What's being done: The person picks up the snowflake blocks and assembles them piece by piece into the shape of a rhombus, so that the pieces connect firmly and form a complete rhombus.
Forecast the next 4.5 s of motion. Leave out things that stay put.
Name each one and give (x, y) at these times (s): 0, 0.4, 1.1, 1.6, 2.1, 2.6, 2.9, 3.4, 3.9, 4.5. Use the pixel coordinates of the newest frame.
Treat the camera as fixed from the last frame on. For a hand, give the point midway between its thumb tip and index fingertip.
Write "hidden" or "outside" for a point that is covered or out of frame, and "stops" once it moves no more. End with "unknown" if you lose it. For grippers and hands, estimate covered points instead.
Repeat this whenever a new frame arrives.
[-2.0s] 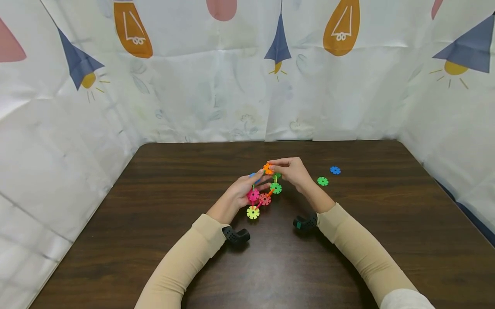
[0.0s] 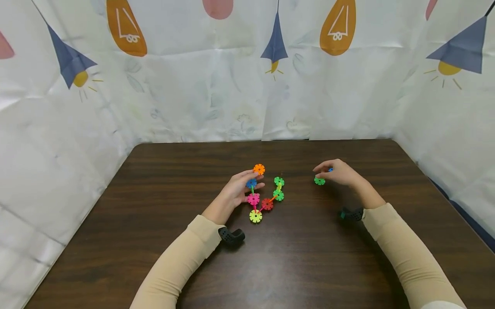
green snowflake block: (319, 180) (319, 180) (317, 176) (298, 163) (279, 159) (268, 161) (266, 163) (266, 165) stops
right hand: (309, 175) (313, 181) (310, 175) (290, 162) (271, 157) (261, 160) (259, 161) (260, 164) (263, 166) (264, 166)

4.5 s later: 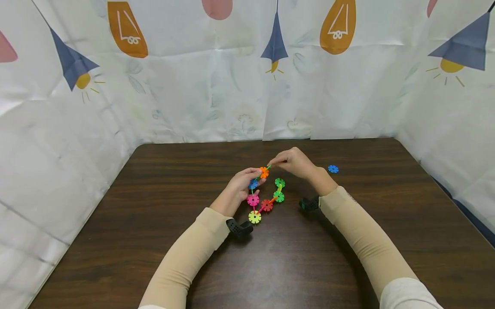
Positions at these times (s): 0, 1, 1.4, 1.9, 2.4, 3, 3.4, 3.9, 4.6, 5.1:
blue snowflake block: (333, 168) (333, 168) (333, 168) (333, 168) (333, 169) (334, 168) (333, 167) (316, 159) (280, 157) (270, 159)
right hand: (264, 165) (269, 165) (292, 162) (315, 162) (326, 168) (329, 170) (327, 166) (312, 157) (275, 155) (265, 157)

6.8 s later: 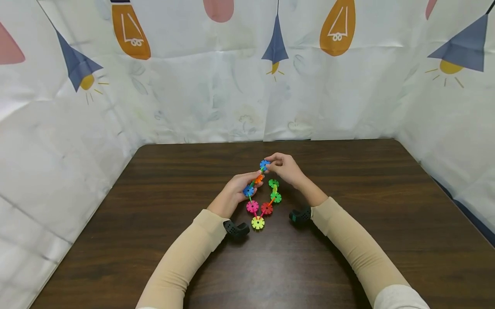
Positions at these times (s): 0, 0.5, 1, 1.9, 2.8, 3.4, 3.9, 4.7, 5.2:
left hand: (254, 172) (251, 171) (251, 168) (251, 166) (253, 165) (252, 165) (253, 164) stops
right hand: (258, 163) (258, 164) (268, 175) (262, 178) (259, 174) (256, 174) (258, 174) (262, 169) (262, 170)

